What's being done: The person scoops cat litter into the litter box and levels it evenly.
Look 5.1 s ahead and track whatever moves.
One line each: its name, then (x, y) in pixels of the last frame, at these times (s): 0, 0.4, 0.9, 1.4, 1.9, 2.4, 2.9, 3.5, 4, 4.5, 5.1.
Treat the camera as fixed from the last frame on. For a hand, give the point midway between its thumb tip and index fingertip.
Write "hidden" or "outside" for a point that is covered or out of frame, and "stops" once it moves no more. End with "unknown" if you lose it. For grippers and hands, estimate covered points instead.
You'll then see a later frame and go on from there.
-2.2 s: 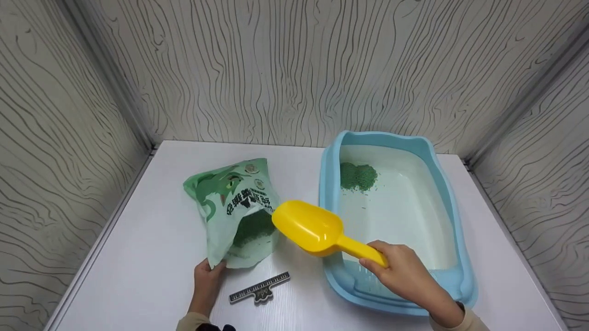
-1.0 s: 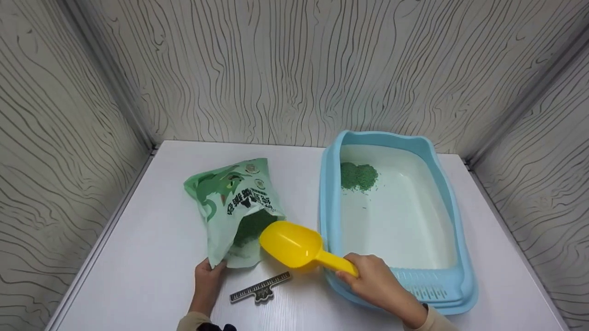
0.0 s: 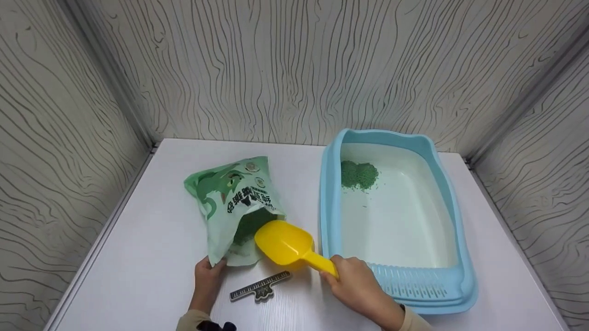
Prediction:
yellow plastic scoop: (294, 248) (291, 254) (287, 255) (278, 246) (267, 239) (266, 239) (265, 239) (268, 246) stops
right hand: (331, 281) (325, 285) (320, 287) (310, 278) (294, 272) (290, 275) (290, 276) (298, 290) (298, 289) (297, 286) (300, 291)

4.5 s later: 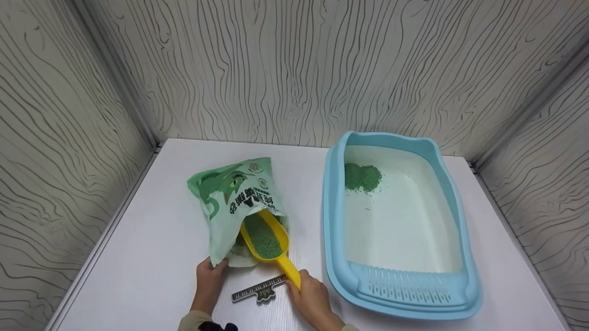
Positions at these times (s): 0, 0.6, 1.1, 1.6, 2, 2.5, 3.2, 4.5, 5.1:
yellow plastic scoop: (271, 246) (274, 250) (278, 256) (285, 254) (292, 252) (300, 250) (320, 234) (364, 212) (374, 207)
right hand: (298, 288) (302, 294) (312, 301) (322, 299) (333, 296) (345, 292) (366, 279) (405, 260) (415, 255)

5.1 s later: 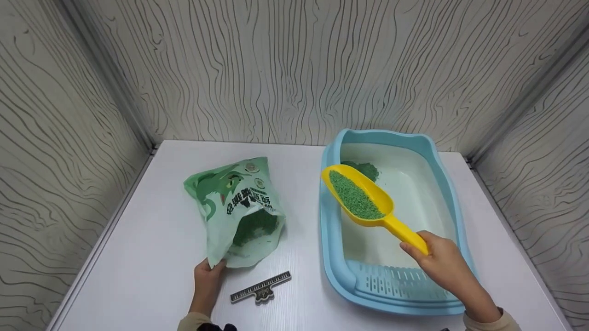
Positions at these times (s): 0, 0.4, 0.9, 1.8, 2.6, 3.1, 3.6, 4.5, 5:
yellow plastic scoop: (370, 205) (381, 198) (389, 192) (397, 184) (402, 179) (402, 179) (405, 180) (407, 178) (410, 176)
right hand: (411, 252) (421, 245) (429, 238) (435, 227) (433, 218) (431, 213) (433, 207) (434, 197) (438, 196)

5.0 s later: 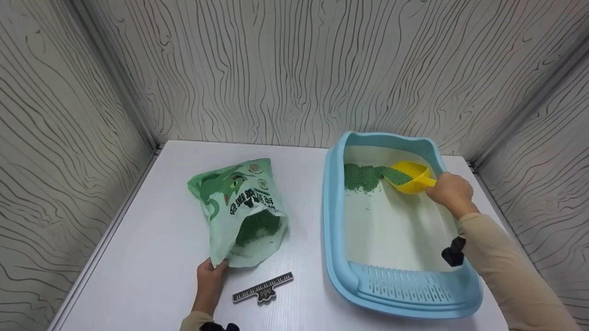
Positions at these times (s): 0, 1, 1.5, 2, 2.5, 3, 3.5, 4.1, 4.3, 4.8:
yellow plastic scoop: (413, 179) (419, 179) (419, 177) (416, 176) (414, 176) (406, 185) (397, 193) (392, 197) stops
right hand: (441, 199) (447, 199) (448, 198) (447, 203) (442, 207) (436, 215) (431, 225) (428, 231) stops

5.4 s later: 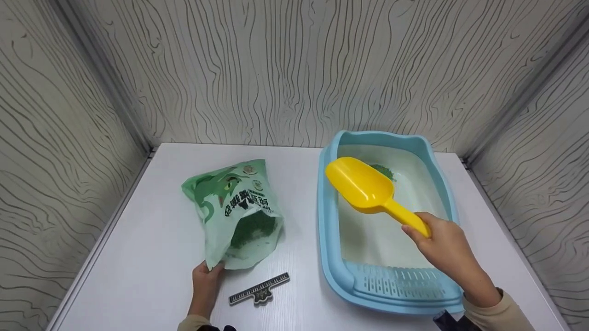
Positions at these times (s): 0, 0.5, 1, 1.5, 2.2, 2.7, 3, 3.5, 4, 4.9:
yellow plastic scoop: (373, 194) (346, 205) (321, 228) (306, 245) (291, 253) (286, 258) (281, 256) (265, 247) (260, 245) (260, 249)
right hand: (414, 231) (389, 239) (366, 257) (351, 272) (331, 279) (324, 284) (318, 284) (300, 278) (288, 276) (291, 288)

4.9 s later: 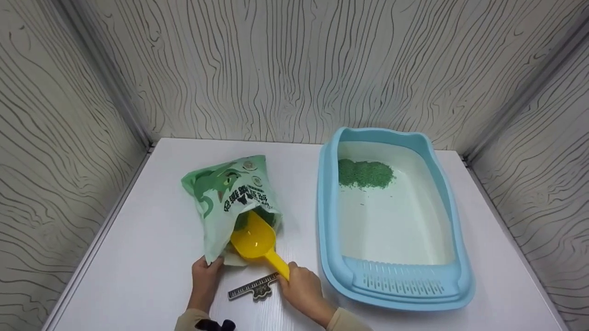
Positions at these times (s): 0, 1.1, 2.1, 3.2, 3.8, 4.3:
yellow plastic scoop: (260, 245) (262, 247) (269, 254) (290, 250) (303, 240) (313, 231)
right hand: (290, 284) (290, 288) (303, 297) (337, 288) (350, 280) (360, 271)

